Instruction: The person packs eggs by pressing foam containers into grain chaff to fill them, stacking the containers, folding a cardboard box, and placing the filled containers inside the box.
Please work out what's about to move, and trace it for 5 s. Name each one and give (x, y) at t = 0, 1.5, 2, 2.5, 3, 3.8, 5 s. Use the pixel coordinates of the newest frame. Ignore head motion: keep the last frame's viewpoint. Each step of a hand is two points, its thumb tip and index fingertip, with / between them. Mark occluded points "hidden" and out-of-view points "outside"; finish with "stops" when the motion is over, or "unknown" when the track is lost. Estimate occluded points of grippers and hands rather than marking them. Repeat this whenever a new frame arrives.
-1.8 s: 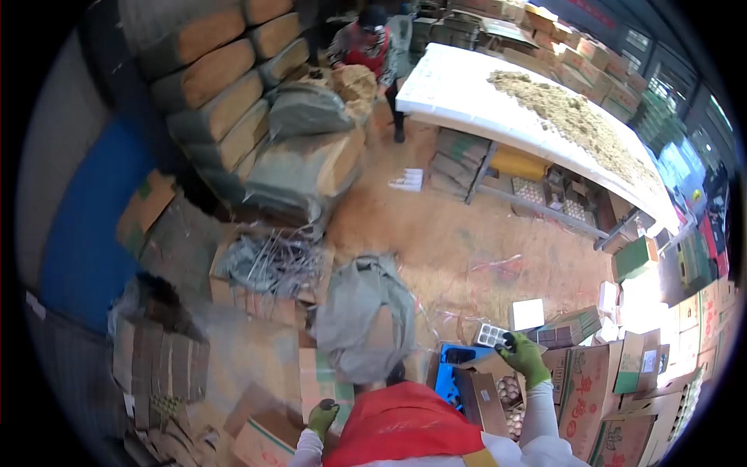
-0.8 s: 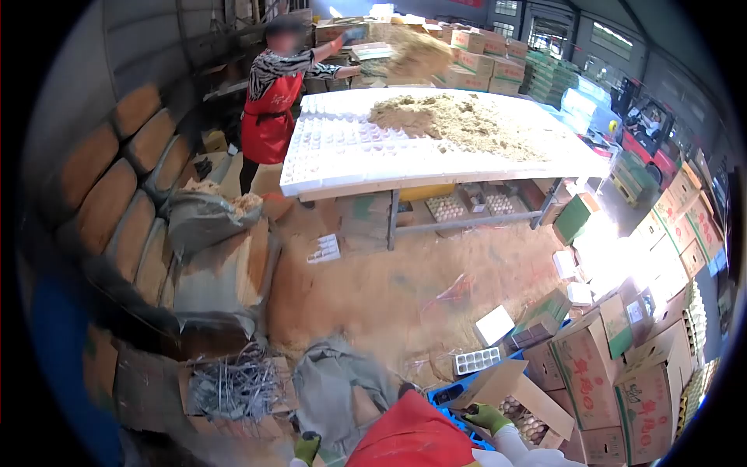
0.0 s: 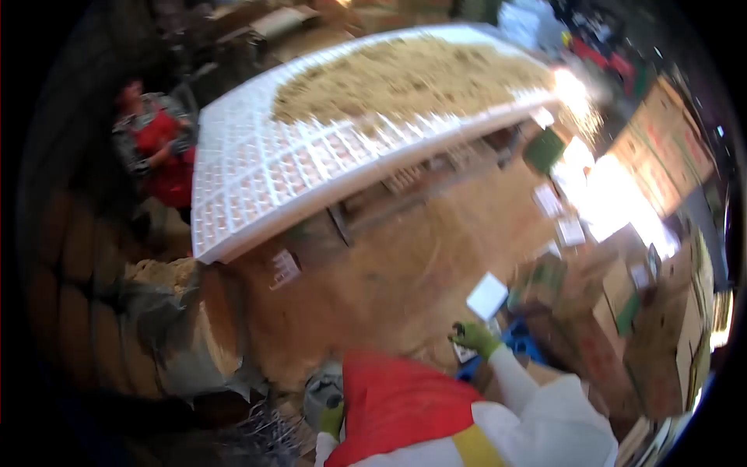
white foam egg container: (465, 350) (468, 345) (539, 239) (534, 136) (474, 68) (437, 50) (502, 51)
left hand: (341, 404)/(337, 401) (450, 337)/(454, 334) (493, 252)/(495, 246) (527, 145)/(519, 131) (466, 75)/(454, 70) (449, 63)/(436, 58) (507, 58)/(502, 58)
right hand: (448, 339)/(454, 327) (452, 347)/(454, 343) (536, 256)/(539, 253) (532, 158)/(535, 152) (504, 93)/(512, 84) (525, 83)/(522, 78) (547, 65)/(548, 63)

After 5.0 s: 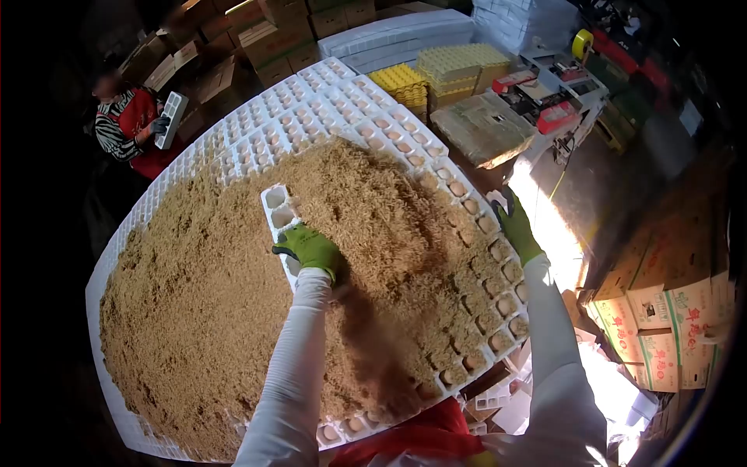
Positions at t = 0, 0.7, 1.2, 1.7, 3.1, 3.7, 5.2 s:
white foam egg container: (289, 237) (428, 218) (450, 286) (222, 346) (430, 371) (508, 306) (474, 341)
left hand: (320, 244)/(307, 241) (433, 251)/(428, 236) (441, 316)/(440, 298) (232, 347)/(240, 323) (423, 384)/(433, 358) (391, 413)/(389, 390) (323, 451)/(314, 437)
right hand: (496, 203)/(502, 189) (509, 237)/(508, 232) (500, 329)/(529, 324) (352, 402)/(382, 370) (417, 401)/(440, 377) (483, 338)/(509, 309) (421, 365)/(447, 343)

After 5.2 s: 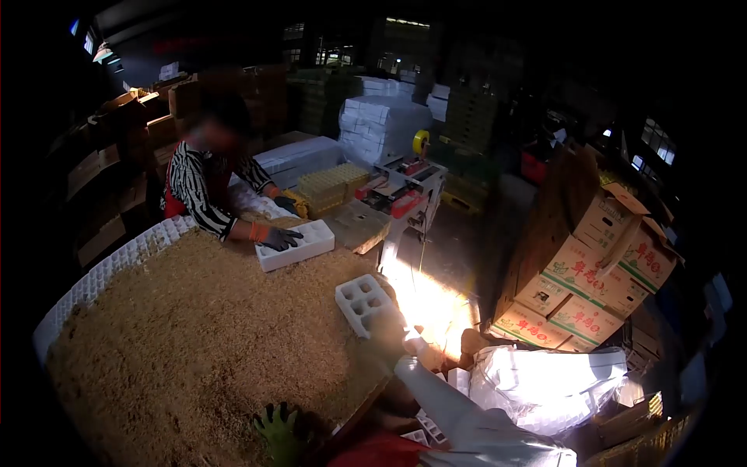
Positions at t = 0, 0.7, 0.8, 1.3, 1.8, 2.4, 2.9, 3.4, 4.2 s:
white foam egg container: (376, 318) (280, 375) (299, 370) (295, 342) (324, 269) (258, 297) (266, 269) (313, 240) (302, 330)
left hand: (307, 430)/(295, 411) (291, 413)/(259, 395) (309, 413)/(280, 394) (293, 413)/(283, 399) (290, 403)/(266, 388) (293, 407)/(270, 396) (286, 399)/(266, 377) (287, 396)/(269, 376) (281, 411)/(265, 396)
right hand: (350, 346)/(361, 328) (290, 405)/(281, 377) (310, 394)/(299, 368) (302, 365)/(294, 349) (320, 291)/(317, 275) (272, 307)/(262, 295) (276, 278)/(269, 266) (311, 255)/(311, 242) (292, 355)/(294, 342)

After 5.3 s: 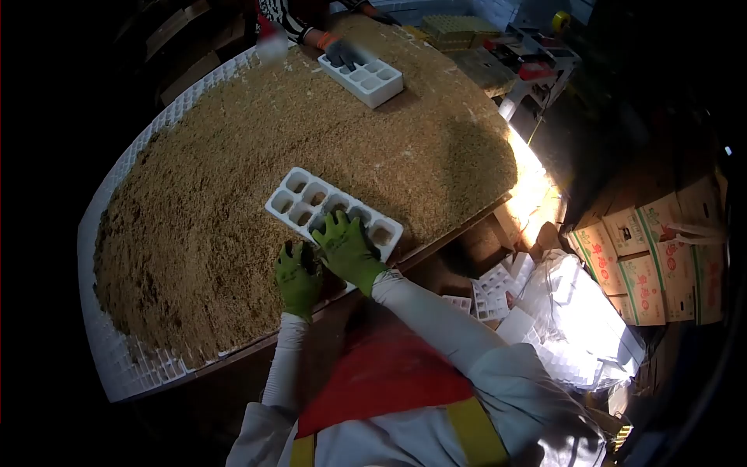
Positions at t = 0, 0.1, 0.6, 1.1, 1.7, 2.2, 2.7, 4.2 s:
white foam egg container: (334, 217) (370, 202) (468, 166) (258, 233) (206, 312) (338, 186) (187, 281) (196, 295)
left hand: (316, 261)/(304, 243) (355, 258)/(342, 233) (378, 286)/(373, 266) (266, 310)/(247, 291) (217, 359)/(197, 342) (229, 352)/(219, 335) (181, 352)/(174, 340) (173, 383)/(163, 368)
right hand: (322, 251)/(322, 229) (359, 237)/(359, 213) (450, 184)/(458, 167) (254, 271)/(254, 247) (215, 344)/(209, 325) (312, 199)/(325, 178) (183, 302)/(183, 288) (193, 306)/(194, 292)

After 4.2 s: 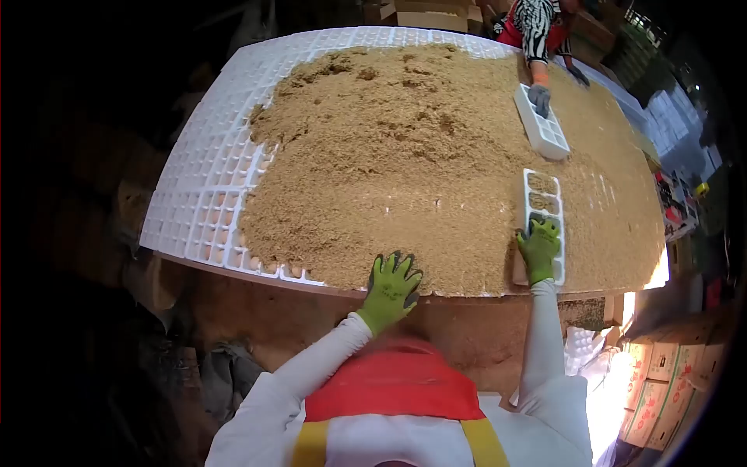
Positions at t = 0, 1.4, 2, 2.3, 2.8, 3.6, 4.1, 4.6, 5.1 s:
white foam egg container: (542, 226) (436, 245) (315, 174) (222, 178) (165, 205) (250, 190) (435, 222) (328, 137) (202, 138)
left hand: (415, 298)/(419, 273) (275, 273)/(278, 255) (217, 241)/(217, 223) (184, 231)/(178, 206) (168, 239)/(159, 220) (159, 242)/(154, 228) (149, 232)/(145, 227) (148, 238)/(149, 229) (142, 225)/(143, 217)
right hand: (520, 232)/(533, 222) (406, 246)/(422, 241) (287, 180)/(298, 169) (208, 198)/(214, 185) (159, 227)/(162, 217) (244, 194)/(260, 190) (421, 206)/(445, 207) (321, 128)/(328, 123) (196, 153)/(199, 142)

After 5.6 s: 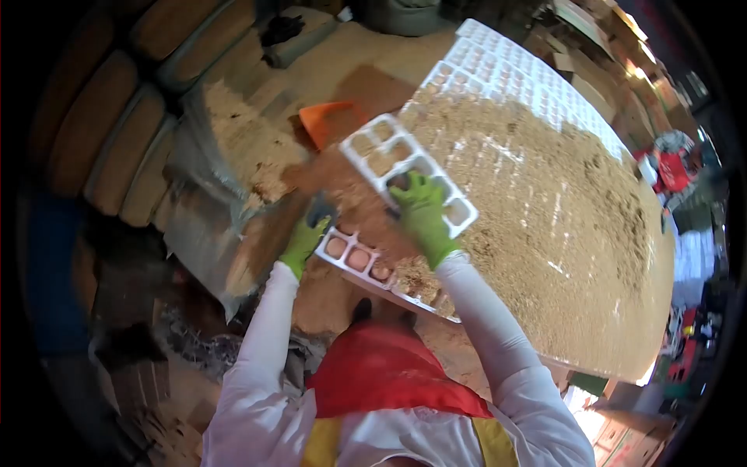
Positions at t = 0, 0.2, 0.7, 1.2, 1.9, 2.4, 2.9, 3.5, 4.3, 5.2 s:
white foam egg container: (409, 179) (395, 208) (434, 236) (433, 251) (389, 243) (618, 307) (637, 275) (567, 253) (593, 355) (386, 243)
left hand: (330, 220)/(319, 196) (332, 225)/(319, 198) (344, 245)/(346, 226) (303, 230)/(298, 215) (313, 212)/(323, 206) (335, 226)/(323, 206) (326, 214)/(322, 192) (367, 240)/(344, 214) (511, 358)/(528, 334) (310, 223)/(306, 202)
right hand: (391, 213)/(392, 190) (387, 249)/(388, 221) (403, 264)/(414, 242) (468, 264)/(448, 244) (371, 277)/(377, 255) (607, 302)/(615, 299) (628, 262)/(631, 262) (558, 277)/(560, 264) (577, 352)/(584, 350) (371, 278)/(373, 256)

